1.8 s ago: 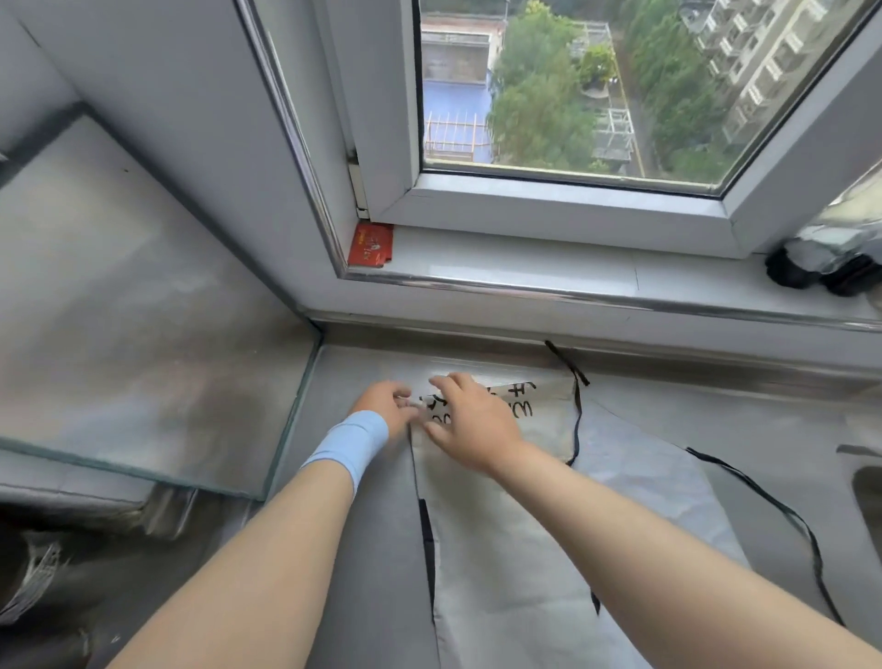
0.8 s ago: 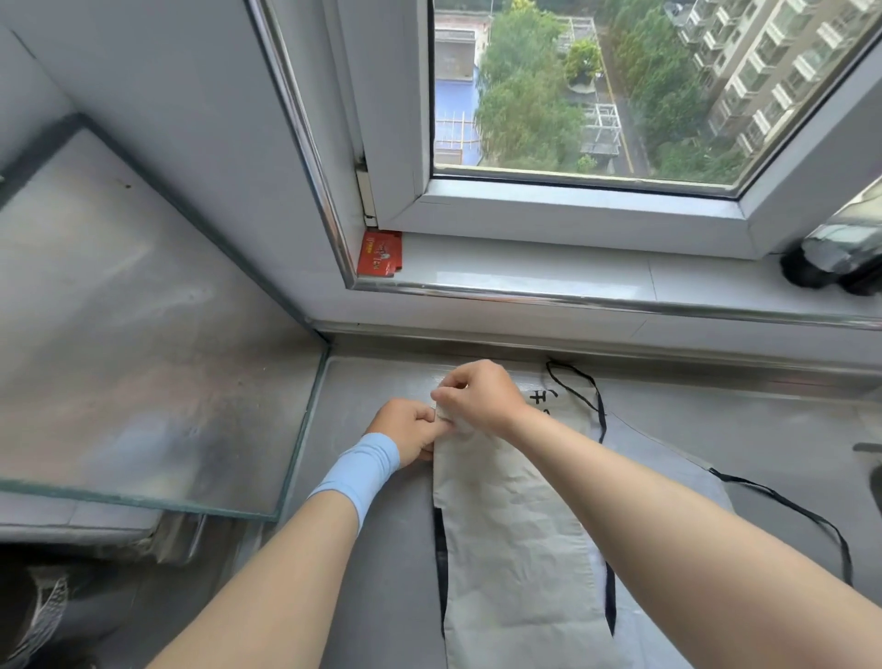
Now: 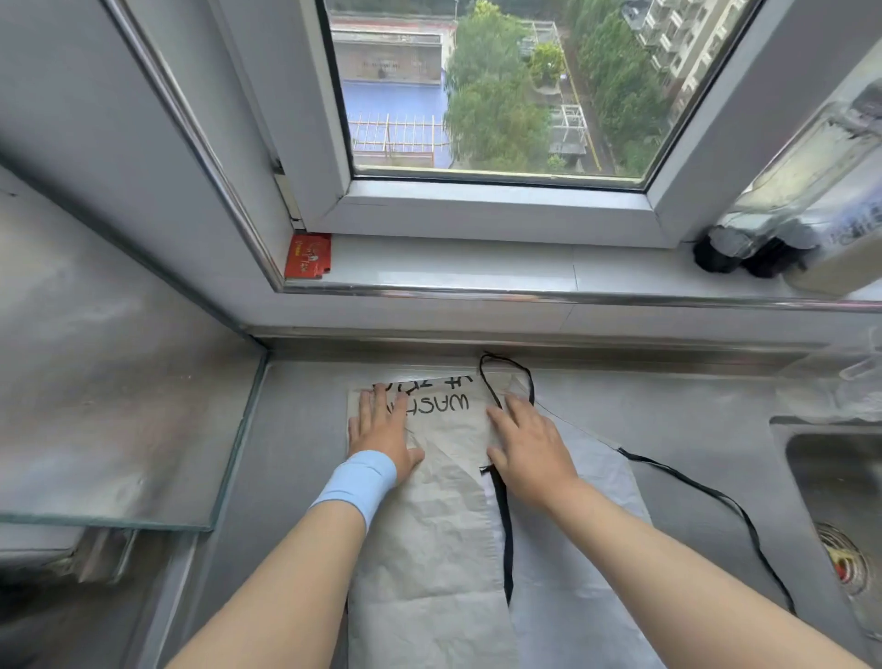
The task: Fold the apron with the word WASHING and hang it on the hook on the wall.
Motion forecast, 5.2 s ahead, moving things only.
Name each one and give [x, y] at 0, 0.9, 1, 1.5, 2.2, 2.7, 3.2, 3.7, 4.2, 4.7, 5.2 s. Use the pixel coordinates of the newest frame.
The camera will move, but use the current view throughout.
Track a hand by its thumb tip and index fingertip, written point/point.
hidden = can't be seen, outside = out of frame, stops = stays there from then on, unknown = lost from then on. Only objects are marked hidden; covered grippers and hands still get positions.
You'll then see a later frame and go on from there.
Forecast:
beige apron with WASHING print and black straps: [462, 538] [511, 585] [517, 599] [508, 609] [521, 659] [510, 624] [520, 605] [532, 621] outside [445, 633] [430, 618]
left hand: [417, 450]/[401, 390] [520, 543]/[513, 465] [527, 536]/[516, 475] outside/[596, 651] outside/[510, 632] outside/[503, 667] outside outside outside outside/[412, 644] outside
right hand: [495, 446]/[492, 408] [622, 526]/[654, 484] [633, 545]/[659, 503] outside/[697, 631] outside outside outside/[699, 640] outside outside outside/[537, 636] [485, 627]/[498, 635]

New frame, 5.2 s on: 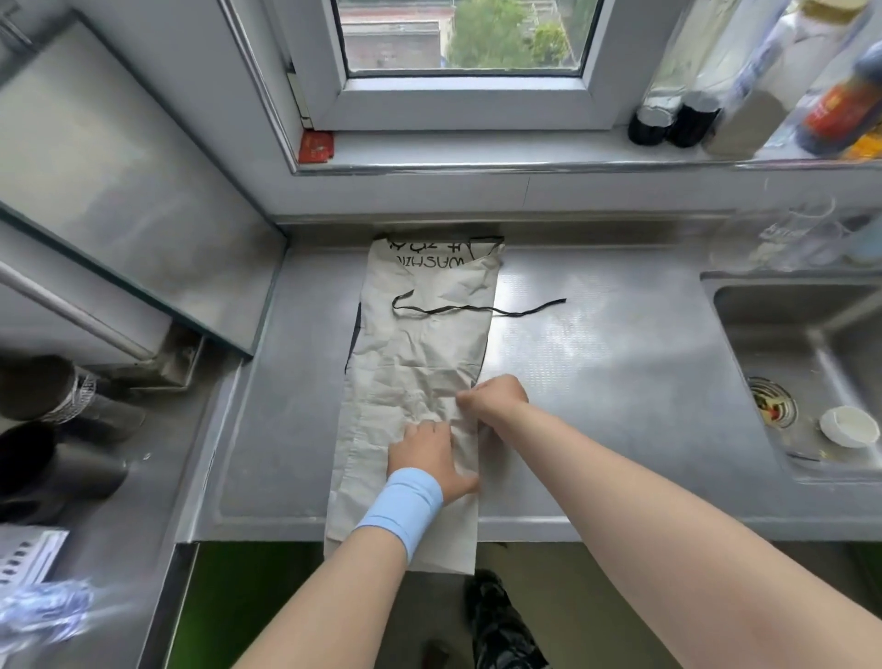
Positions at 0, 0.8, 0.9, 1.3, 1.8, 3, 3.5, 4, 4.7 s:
beige apron with WASHING print and black straps: [418, 393] [468, 417] [478, 416] [504, 413] [494, 409] [481, 377] [479, 370] [462, 364] [455, 380]
left hand: [477, 476]/[445, 439] [503, 396]/[540, 373] [538, 407]/[569, 384] [546, 367]/[556, 363] [468, 394]/[466, 351] [386, 300]/[384, 278] [448, 310]/[440, 311] [417, 325]/[410, 322] [425, 334]/[410, 287]
right hand: [459, 400]/[469, 406] [525, 439]/[515, 431] [532, 427]/[533, 423] [588, 430]/[592, 412] [519, 386]/[498, 358] [472, 275]/[458, 274] [462, 255]/[463, 258] [480, 245]/[476, 224] [457, 343]/[450, 313]

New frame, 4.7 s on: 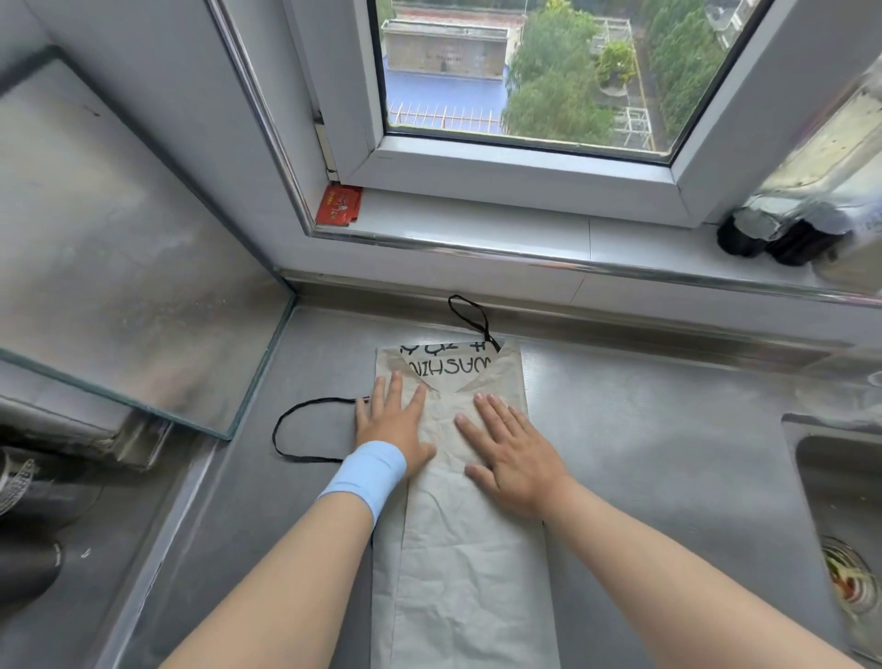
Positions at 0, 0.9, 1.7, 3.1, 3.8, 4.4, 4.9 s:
beige apron with WASHING print and black straps: [459, 510] [453, 557] [490, 626] [493, 550] [487, 542] [487, 555] [502, 616]
left hand: [432, 444]/[423, 381] outside [437, 582]/[443, 542] [455, 457]/[460, 425] [475, 570]/[475, 527] outside/[459, 591] [437, 655]/[446, 616]
right hand: [467, 463]/[466, 417] outside [571, 589]/[572, 603] [560, 471]/[561, 488] [494, 573]/[499, 514] outside/[509, 624] [563, 608]/[563, 622]

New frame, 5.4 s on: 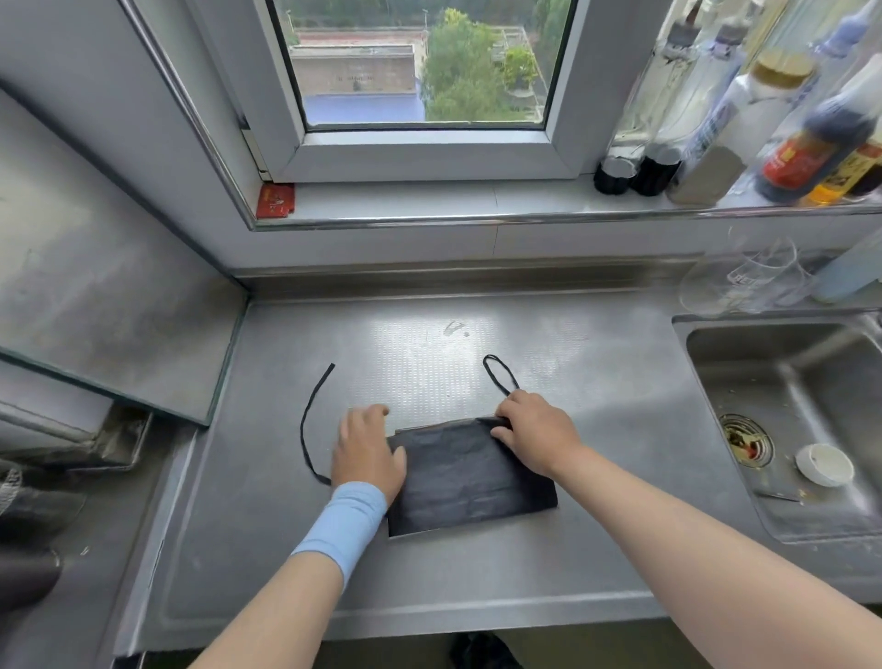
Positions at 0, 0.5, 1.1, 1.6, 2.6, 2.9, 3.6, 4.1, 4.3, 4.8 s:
beige apron with WASHING print and black straps: [469, 476] [462, 473] [474, 467] [463, 471] [453, 450] [454, 445] [460, 440] [452, 431] stops
left hand: [401, 452]/[389, 419] [438, 471]/[437, 434] [442, 462]/[478, 441] [440, 464]/[446, 465] [411, 441]/[387, 469] [408, 441]/[390, 446] [457, 469]/[443, 445] [415, 430]/[405, 437] [414, 424]/[411, 428] [419, 450]/[444, 424]
right hand: [493, 425]/[500, 416] [483, 465]/[474, 425] [491, 349]/[494, 361] [479, 502]/[486, 480] [498, 432]/[514, 437] [499, 417]/[508, 423] [493, 450]/[497, 443] [487, 416]/[500, 420] [486, 410]/[497, 399] [486, 427]/[473, 421]

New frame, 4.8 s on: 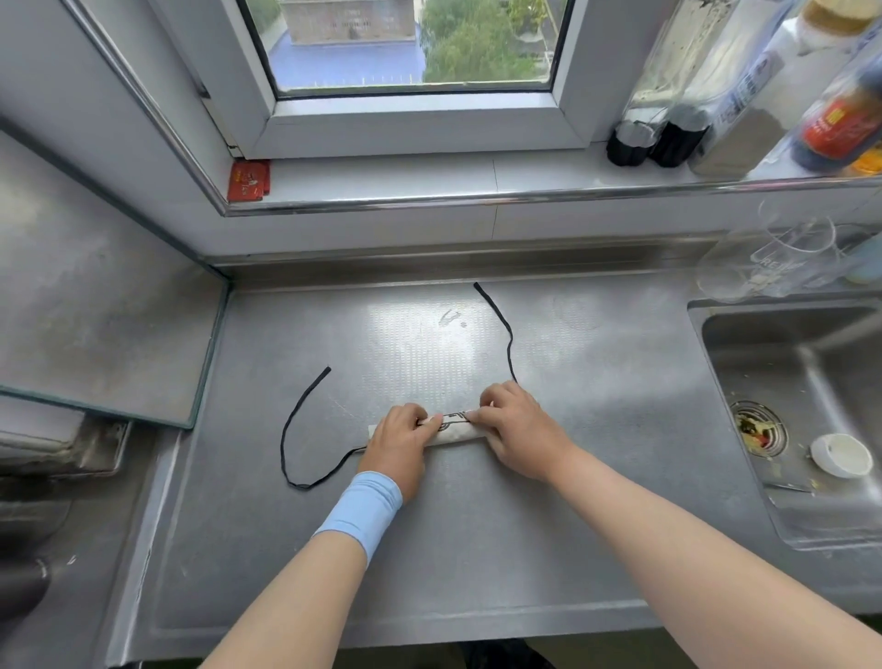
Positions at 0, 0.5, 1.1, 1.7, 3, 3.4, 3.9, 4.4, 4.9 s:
beige apron with WASHING print and black straps: [452, 429] [446, 419] [322, 393] [243, 389] [159, 304] [139, 248] [20, 222] [92, 289] [212, 280]
left hand: [413, 453]/[439, 425] [404, 435]/[429, 430] [297, 434]/[323, 415] [234, 433]/[267, 376] [201, 322]/[231, 265] [157, 254]/[204, 258] [49, 221]/[110, 231] [137, 345]/[120, 255] [167, 225]/[210, 265]
right hand: [484, 428]/[470, 421] [483, 407]/[471, 402] [376, 324]/[371, 326] [289, 350]/[266, 308] [81, 237]/[127, 230] [66, 158]/[120, 193] [94, 321]/[118, 332] [146, 221]/[148, 257] [135, 176]/[152, 199]

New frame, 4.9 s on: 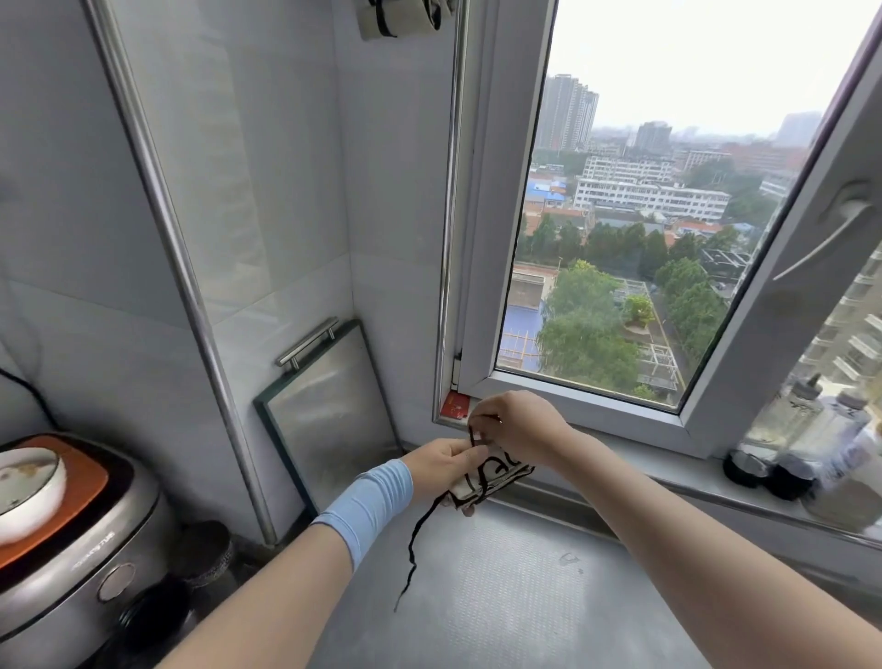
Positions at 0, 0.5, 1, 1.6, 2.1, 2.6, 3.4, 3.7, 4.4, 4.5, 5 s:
beige apron with WASHING print and black straps: [487, 476] [455, 423] [479, 506] [465, 499] [479, 503] [529, 563] outside outside outside stops
left hand: [489, 446]/[489, 468] [441, 407]/[462, 422] [482, 467]/[493, 473] [444, 463]/[463, 470] [452, 476]/[474, 480] [524, 539]/[528, 546] [544, 666]/outside [556, 666]/outside outside outside outside
right hand: [474, 417]/[468, 426] [453, 489]/[455, 501] [496, 459]/[497, 476] [477, 454]/[479, 462] [503, 523]/[501, 540] [537, 537]/[522, 566] outside outside outside outside outside

